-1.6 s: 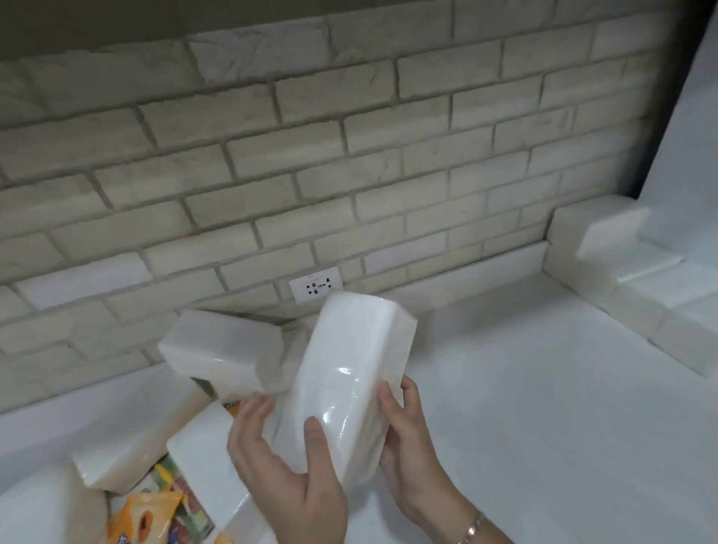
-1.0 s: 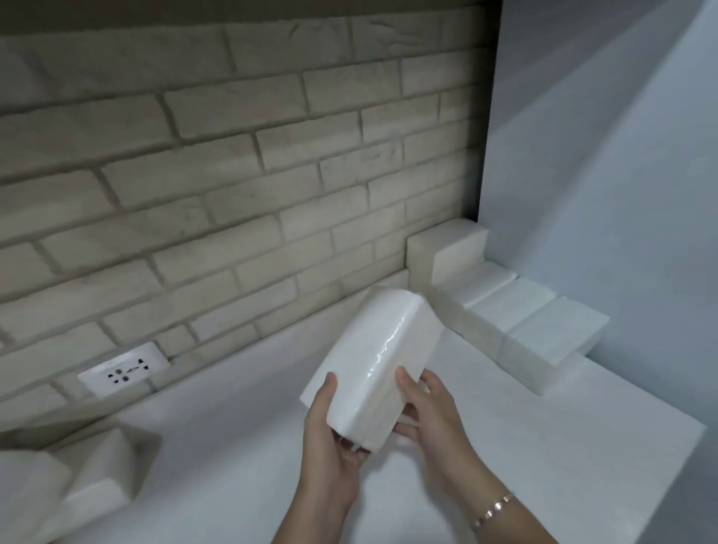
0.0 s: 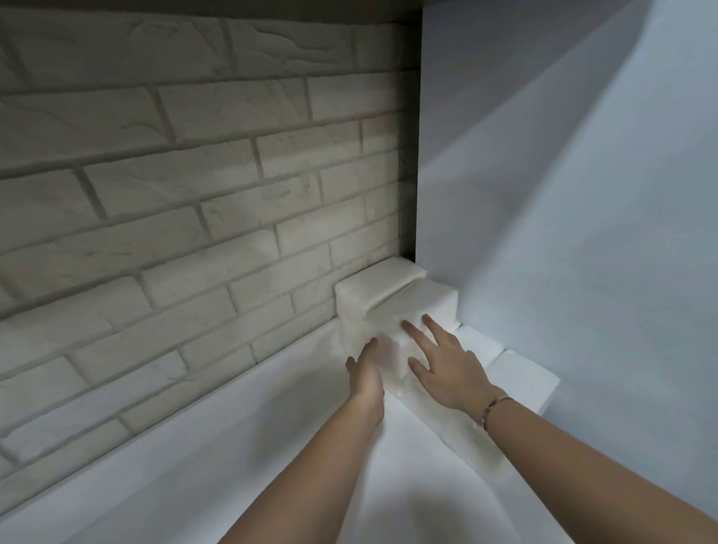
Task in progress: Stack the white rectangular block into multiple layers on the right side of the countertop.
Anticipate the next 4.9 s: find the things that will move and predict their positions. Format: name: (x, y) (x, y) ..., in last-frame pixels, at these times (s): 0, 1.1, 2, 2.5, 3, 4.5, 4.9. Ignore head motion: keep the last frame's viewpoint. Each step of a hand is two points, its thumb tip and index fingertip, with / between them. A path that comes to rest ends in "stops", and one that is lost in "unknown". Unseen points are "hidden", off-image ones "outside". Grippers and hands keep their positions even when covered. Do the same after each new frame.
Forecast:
left hand: (377, 338)/(370, 351) (382, 408)/(391, 407) outside unknown
right hand: (412, 356)/(406, 320) (396, 425)/(391, 392) outside unknown

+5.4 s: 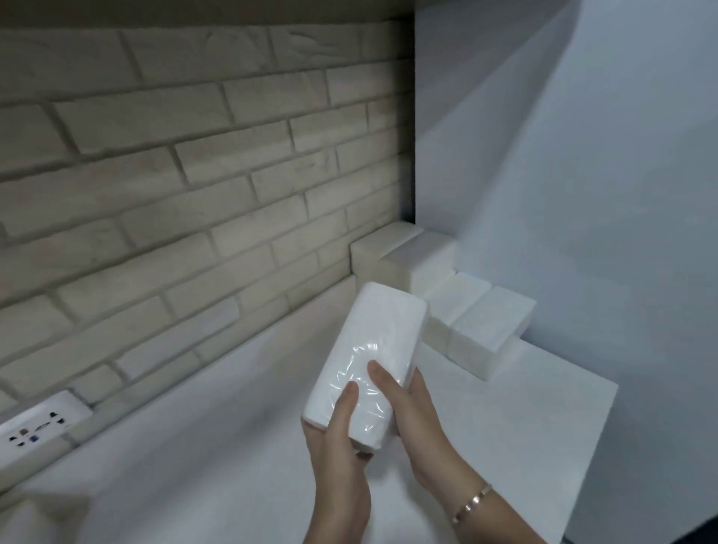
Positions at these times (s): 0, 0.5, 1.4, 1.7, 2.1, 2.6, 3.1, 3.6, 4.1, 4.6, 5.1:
white wrapped rectangular block: (367, 365) (457, 295) (458, 274) stops
left hand: (367, 385)/(351, 372) (453, 304)/(453, 330) (430, 291)/(439, 292) (429, 300)/(445, 303) (436, 358)/(441, 366) (335, 475)/(349, 475) (279, 483)/(293, 480) outside outside unknown
right hand: (370, 369)/(385, 352) (460, 318)/(466, 292) (464, 299)/(459, 279) (479, 311)/(479, 288) (476, 348)/(476, 322) (472, 294)/(470, 301) (466, 305)/(466, 303) outside outside unknown

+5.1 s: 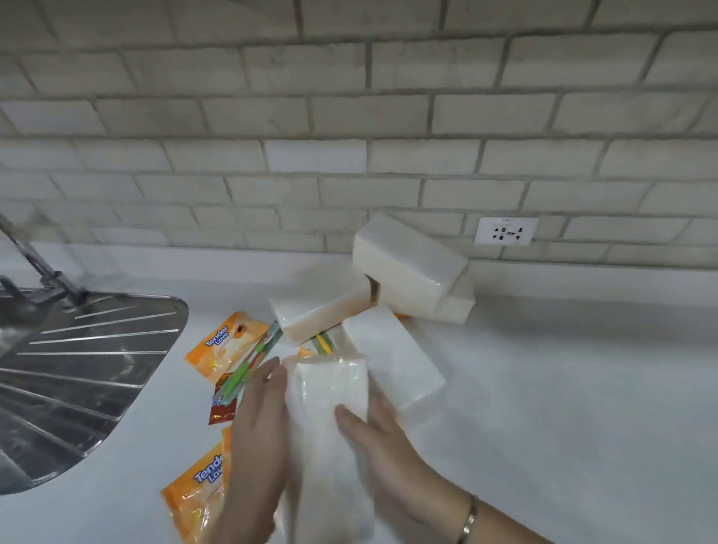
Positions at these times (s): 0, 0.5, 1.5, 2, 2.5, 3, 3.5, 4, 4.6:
white wrapped rectangular block: (328, 446) (483, 398) outside outside outside outside outside outside outside
left hand: (278, 366)/(285, 359) (479, 357)/(472, 354) outside outside outside outside outside outside outside
right hand: (337, 407)/(338, 377) (520, 371)/(508, 360) outside outside outside outside outside outside outside

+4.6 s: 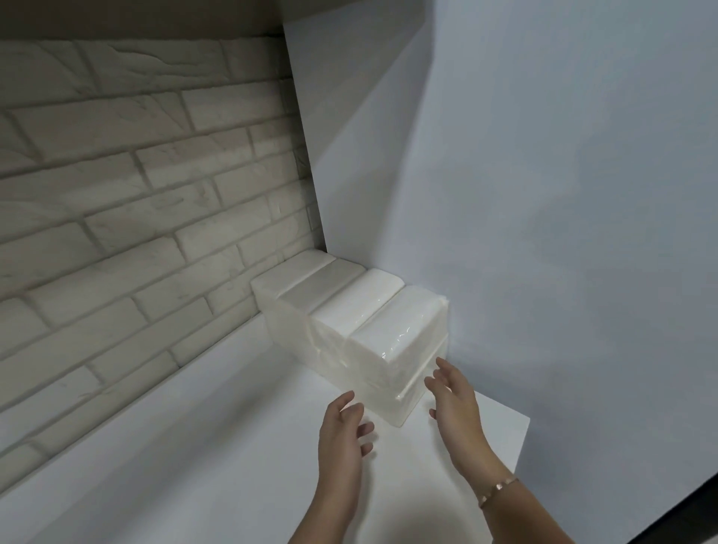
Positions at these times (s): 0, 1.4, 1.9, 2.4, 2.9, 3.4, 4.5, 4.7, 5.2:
white wrapped rectangular block: hidden hidden outside outside hidden outside (270, 353) (258, 319) (284, 257)

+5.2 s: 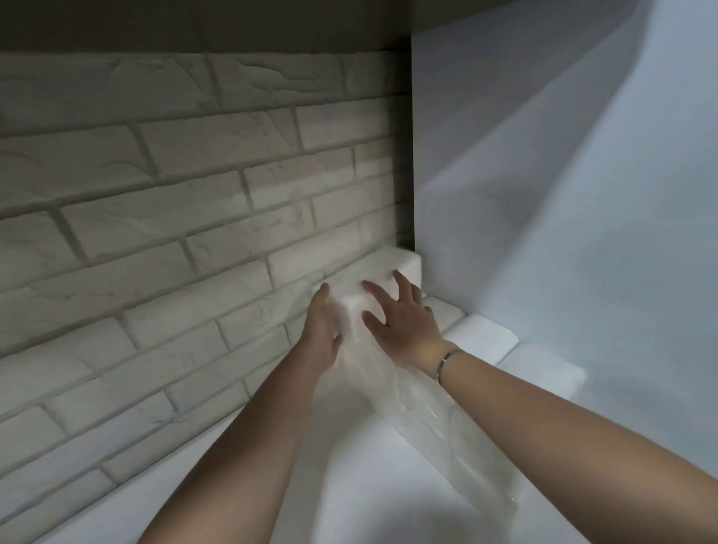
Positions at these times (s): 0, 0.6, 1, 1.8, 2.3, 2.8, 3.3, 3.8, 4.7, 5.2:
white wrapped rectangular block: hidden hidden hidden hidden hidden hidden hidden hidden outside (339, 414)
left hand: (334, 285)/(344, 300) (349, 289)/(358, 302) (356, 298)/(357, 302) (324, 400)/(334, 406) outside unknown
right hand: (366, 312)/(366, 279) (389, 323)/(379, 282) (394, 325)/(373, 278) (358, 385)/(356, 349) outside outside unknown

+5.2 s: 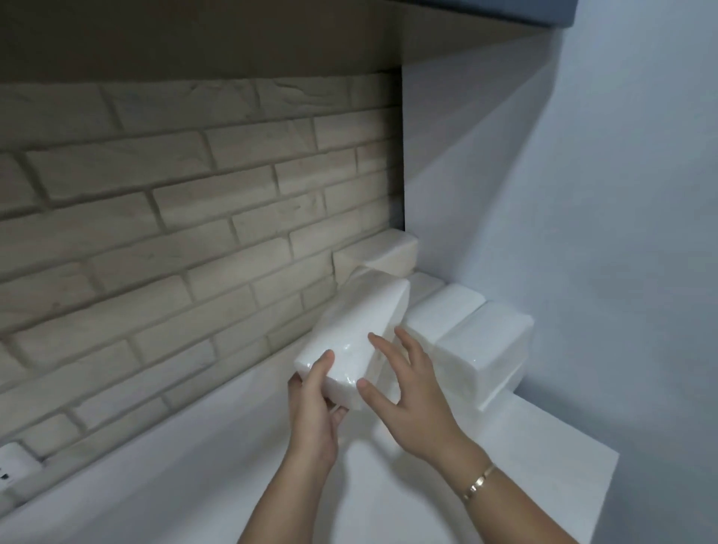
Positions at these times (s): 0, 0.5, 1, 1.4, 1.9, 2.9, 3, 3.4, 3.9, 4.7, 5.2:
white wrapped rectangular block: (353, 334) (381, 300) (399, 278) stops
white wrapped rectangular block: outside outside outside outside outside outside outside outside outside outside (158, 519)
left hand: (335, 357)/(332, 365) (367, 298)/(360, 310) (379, 281)/(376, 293) (386, 279)/(384, 279) (370, 314)/(379, 307) outside outside outside outside outside outside
right hand: (361, 382)/(372, 333) (392, 327)/(397, 287) (394, 301)/(396, 274) (402, 296)/(398, 268) (400, 310)/(399, 284) outside outside outside outside outside outside/(156, 516)

